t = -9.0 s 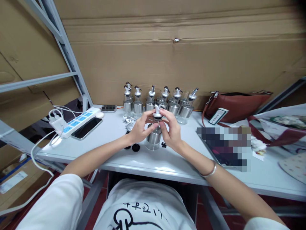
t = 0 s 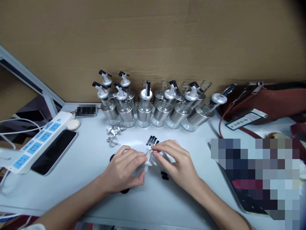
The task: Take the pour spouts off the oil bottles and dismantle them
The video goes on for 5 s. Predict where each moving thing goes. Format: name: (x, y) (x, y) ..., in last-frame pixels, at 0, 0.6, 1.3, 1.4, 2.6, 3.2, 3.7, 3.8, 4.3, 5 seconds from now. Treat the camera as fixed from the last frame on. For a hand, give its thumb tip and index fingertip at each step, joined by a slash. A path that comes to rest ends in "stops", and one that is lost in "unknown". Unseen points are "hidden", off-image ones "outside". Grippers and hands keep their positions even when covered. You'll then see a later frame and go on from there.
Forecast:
silver pour spout body: (148, 160) (148, 159) (146, 155) (146, 154) (147, 158) (146, 157) (147, 158) stops
small black spout cap: hidden (155, 151) (168, 170) (168, 170) (153, 143) (152, 146) (153, 147) stops
left hand: (142, 166)/(148, 161) (144, 165)/(147, 159) (142, 161)/(145, 155) (141, 161)/(145, 155) (140, 164)/(146, 157) stops
right hand: (155, 153)/(152, 151) (157, 154)/(154, 156) (159, 162)/(156, 161) (166, 164)/(162, 162) (157, 147)/(156, 145) (157, 149)/(154, 146) (158, 152)/(156, 149) (158, 153)/(155, 149) (160, 154)/(155, 151) (158, 154)/(153, 152)

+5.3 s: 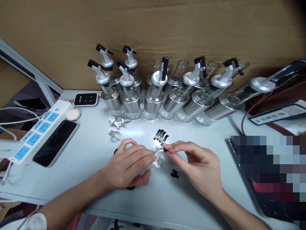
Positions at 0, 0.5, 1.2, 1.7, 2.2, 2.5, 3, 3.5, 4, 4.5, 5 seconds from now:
silver pour spout body: (157, 158) (156, 154) (161, 164) (162, 166) (162, 167) (162, 167) (158, 158) (157, 160) (157, 159) (161, 155) (161, 155)
small black spout cap: (165, 149) (164, 145) (169, 156) (170, 157) (170, 158) (170, 159) (164, 149) (164, 151) (168, 148) (172, 144) (171, 145)
left hand: (149, 165)/(156, 158) (144, 159)/(156, 155) (150, 170)/(161, 163) (150, 172)/(162, 165) (151, 173)/(163, 166) (151, 175)/(162, 166) (149, 167)/(157, 157) (149, 169)/(158, 161) (147, 166)/(158, 159) (123, 162)/(130, 160) (141, 158)/(136, 162)
right hand: (168, 152)/(168, 153) (170, 146)/(166, 142) (168, 154)/(158, 156) (169, 156)/(159, 158) (170, 157)/(160, 159) (170, 157)/(161, 159) (165, 147)/(159, 147) (165, 151)/(164, 152) (160, 154)/(157, 149) (167, 146)/(164, 145) (167, 147)/(164, 146)

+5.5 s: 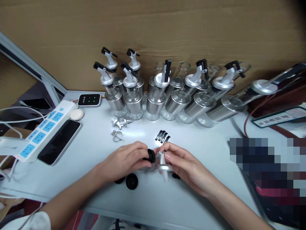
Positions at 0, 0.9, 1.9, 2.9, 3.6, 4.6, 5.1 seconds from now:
silver pour spout body: (164, 165) (165, 167) (161, 148) (155, 149) (151, 152) (151, 159) (151, 163)
black ribbed rubber stopper: (150, 156) (155, 155) (153, 152) (154, 158) (152, 161) (151, 168) (152, 171)
left hand: (150, 163)/(148, 160) (148, 159)/(151, 155) (146, 156)/(148, 145) (151, 167)/(156, 148) (146, 168)/(154, 153) (146, 172)/(152, 164) (146, 173)/(151, 167)
right hand: (164, 152)/(160, 155) (168, 156)/(162, 156) (169, 148)/(170, 147) (157, 165)/(155, 149) (158, 168)/(152, 152) (159, 174)/(150, 160) (160, 175)/(154, 167)

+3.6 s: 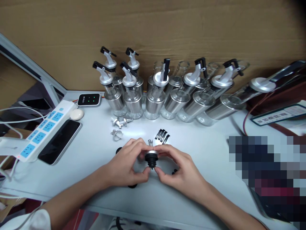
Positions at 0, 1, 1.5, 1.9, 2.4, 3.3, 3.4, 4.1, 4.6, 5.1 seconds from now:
silver pour spout body: (151, 151) (151, 158) (151, 161) (153, 164) (154, 153) stops
small black spout cap: hidden hidden hidden hidden (151, 143) (155, 145) stops
black ribbed rubber stopper: (152, 160) (151, 167) (152, 170) (154, 172) (153, 164) (142, 157) stops
tiny black rubber plug: hidden hidden hidden hidden hidden (176, 173) (176, 172) (165, 153) (179, 169) (177, 172)
left hand: (146, 167)/(154, 151) (146, 171)/(152, 162) (146, 171)/(151, 165) (147, 170)/(155, 166) (152, 166)/(159, 156) (143, 162)/(155, 162) stops
right hand: (158, 167)/(152, 151) (159, 172)/(150, 159) (159, 173)/(154, 166) (161, 174)/(158, 168) (158, 163)/(159, 162) (175, 170)/(173, 176) (175, 170)/(173, 175) (168, 154)/(162, 154) (177, 170)/(180, 171) (183, 185)/(171, 169)

